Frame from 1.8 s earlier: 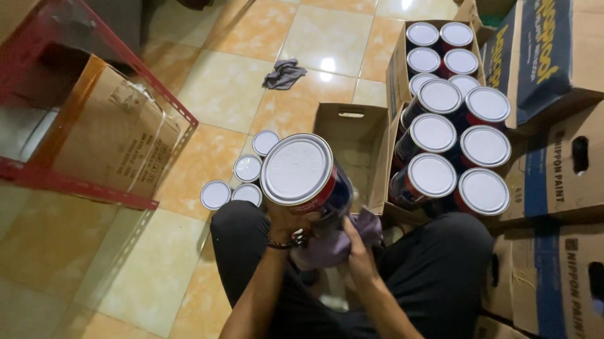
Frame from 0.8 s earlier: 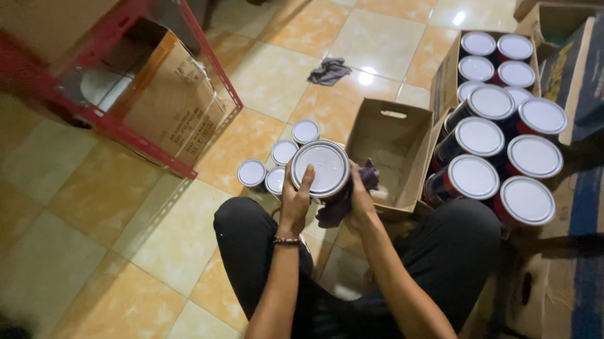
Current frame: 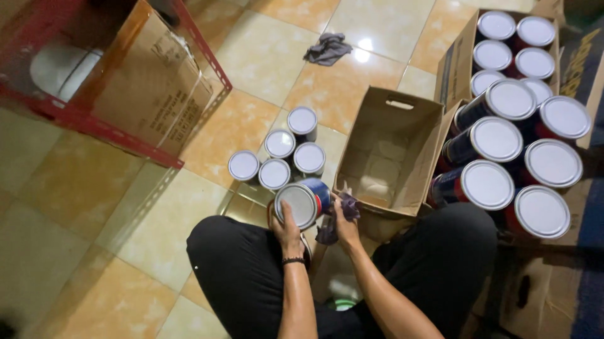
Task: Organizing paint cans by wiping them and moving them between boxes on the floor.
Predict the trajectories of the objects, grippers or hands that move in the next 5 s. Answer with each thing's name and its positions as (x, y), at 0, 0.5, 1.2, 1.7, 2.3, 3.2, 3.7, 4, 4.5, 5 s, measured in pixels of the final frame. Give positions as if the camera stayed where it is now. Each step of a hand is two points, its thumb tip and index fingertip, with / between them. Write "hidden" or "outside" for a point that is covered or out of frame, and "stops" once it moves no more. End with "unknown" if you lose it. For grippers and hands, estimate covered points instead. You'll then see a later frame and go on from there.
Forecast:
purple cleaning rag: (340, 215) (341, 246) stops
paint can with white lid: (302, 202) (316, 204) (383, 151) (378, 133) (382, 136) (385, 126) stops
paint can with white lid: (303, 123) (303, 123) (303, 123) (303, 123) (303, 123) (321, 145) (356, 87) (411, 118) (408, 163) (410, 138)
left hand: (284, 202)/(280, 202) (305, 201)/(293, 192) (382, 145)/(372, 152) (377, 148)/(368, 152) (361, 150)/(361, 133) (319, 133)/(306, 132) (351, 66)/(342, 65) (404, 121)/(394, 101) (401, 164)/(391, 162) (398, 145)/(393, 139)
right hand: (328, 202)/(328, 199) (352, 221)/(350, 215) (389, 149)/(394, 154) (383, 143)/(386, 153) (376, 133)/(383, 145) (323, 145)/(338, 146) (369, 95)/(375, 88) (418, 126)/(429, 119) (419, 169)/(427, 171) (416, 148)/(423, 151)

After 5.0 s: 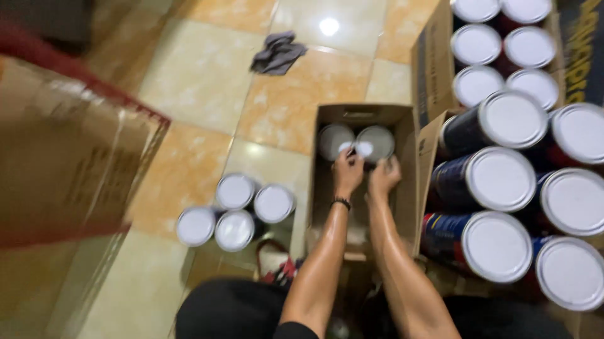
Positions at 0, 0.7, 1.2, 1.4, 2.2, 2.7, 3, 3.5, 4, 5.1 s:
paint can with white lid: (275, 204) (280, 205) (278, 211) (313, 202) (361, 178) (374, 177) stops
paint can with white lid: (236, 192) (236, 192) (236, 192) (236, 192) (236, 192) (236, 192) (238, 176) (246, 168) (357, 157) (335, 175)
left hand: (358, 159)/(352, 152) (288, 189)/(280, 178) (281, 190)/(270, 185) (301, 191)/(294, 171) (351, 187)/(344, 179) (268, 158)/(270, 158) (234, 175)/(214, 175) (232, 152)/(226, 163) (352, 160)/(334, 147) (228, 195)/(229, 193)
right hand: (379, 157)/(388, 157) (277, 225)/(300, 210) (287, 216)/(302, 205) (323, 206)/(337, 186) (366, 190)/(379, 184) (300, 175)/(297, 167) (243, 185)/(263, 173) (254, 168)/(266, 155) (364, 160)/(369, 150) (271, 184)/(264, 176)

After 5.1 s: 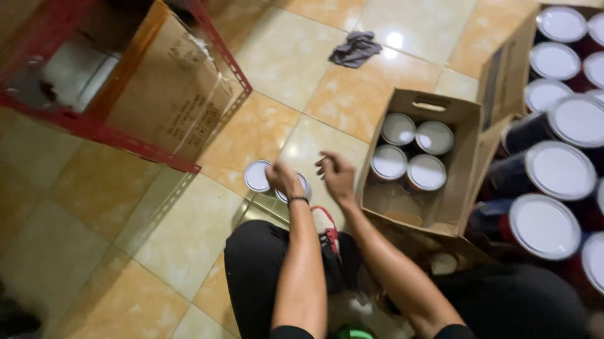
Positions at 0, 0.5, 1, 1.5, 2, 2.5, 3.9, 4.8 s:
paint can with white lid: (293, 187) (286, 197) (398, 141) (418, 214) (416, 208) stops
paint can with white lid: (260, 176) (260, 176) (260, 176) (260, 176) (260, 176) (253, 176) (384, 199) (376, 198)
paint can with white lid: (528, 226) (528, 226) (528, 226) (528, 226) (528, 226) (528, 226) (528, 226) (514, 217)
left hand: (283, 162)/(284, 162) (275, 192)/(266, 201) (377, 144)/(353, 132) (414, 216)/(395, 209) (358, 147)/(360, 152) (252, 165)/(236, 169) (366, 185)/(358, 188) (514, 214)/(474, 190)
right hand: (328, 159)/(324, 150) (288, 197)/(295, 181) (389, 148)/(405, 121) (418, 209)/(425, 201) (382, 148)/(378, 140) (264, 188)/(276, 178) (387, 196)/(387, 195) (542, 204)/(558, 206)

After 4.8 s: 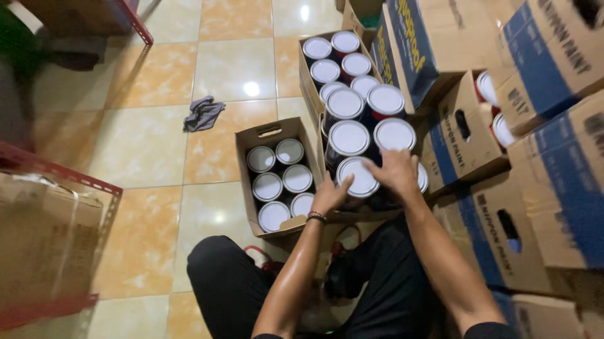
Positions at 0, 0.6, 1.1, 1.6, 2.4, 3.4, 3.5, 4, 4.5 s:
paint can with white lid: (358, 179) (312, 195) (249, 154) (249, 142) stops
paint can with white lid: (417, 179) (417, 179) (417, 179) (417, 179) (350, 201) (255, 175) stops
paint can with white lid: (348, 140) (348, 140) (348, 140) (348, 140) (348, 140) (348, 140) (348, 140) (335, 139) (286, 128)
left hand: (353, 178)/(331, 174) (296, 196)/(296, 192) (252, 164)/(239, 162) (286, 156)/(271, 151) (342, 207)/(327, 190) (292, 156)/(282, 154) (314, 146)/(304, 145) (328, 143)/(317, 134) (285, 139)/(276, 136)
right hand: (365, 161)/(379, 156) (325, 192)/(324, 171) (263, 154)/(266, 143) (309, 160)/(306, 161) (359, 200)/(364, 181) (321, 180)/(327, 186) (338, 167)/(351, 178) (347, 141)/(353, 136) (303, 139)/(311, 136)

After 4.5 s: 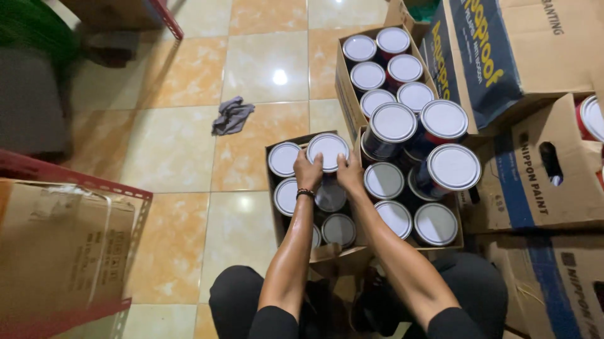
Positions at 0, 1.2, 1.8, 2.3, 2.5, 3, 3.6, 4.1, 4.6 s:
paint can with white lid: (448, 170) (436, 179) (349, 177) (336, 185) (331, 191) (336, 181) stops
paint can with white lid: (390, 127) (390, 127) (390, 127) (390, 127) (390, 127) (390, 127) (368, 146) (305, 242) (306, 226)
left hand: (321, 155)/(312, 151) (423, 168)/(408, 156) (340, 174)/(327, 164) (329, 191)/(315, 180) (329, 196)/(308, 186) (346, 155)/(335, 154) (351, 147)/(335, 137) (295, 240)/(291, 235) (326, 203)/(322, 200)
right hand: (341, 156)/(349, 151) (434, 170)/(440, 164) (354, 168)/(362, 158) (343, 182)/(351, 176) (341, 190)/(346, 181) (386, 142)/(385, 151) (372, 146)/(375, 148) (313, 243)/(318, 227) (360, 191)/(360, 190)

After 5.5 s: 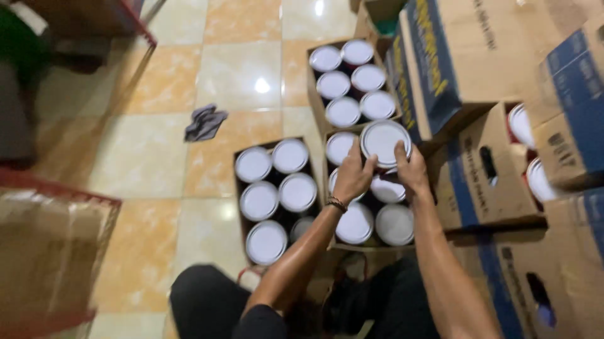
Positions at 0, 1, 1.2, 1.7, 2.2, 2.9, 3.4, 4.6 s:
paint can with white lid: (385, 145) (316, 209) (306, 214) (299, 201) (306, 202) stops
left hand: (373, 160)/(357, 143) (304, 216)/(295, 204) (296, 214)/(289, 208) (301, 214)/(298, 207) (283, 152)/(281, 150) (260, 138)/(249, 109) (227, 134)/(223, 89) (169, 167)/(193, 114)
right hand: (396, 147)/(398, 147) (325, 209)/(332, 205) (315, 215)/(323, 210) (305, 215)/(310, 211) (306, 219)/(305, 223) (303, 140)/(323, 130) (324, 159)/(353, 156) (259, 262)/(300, 257)

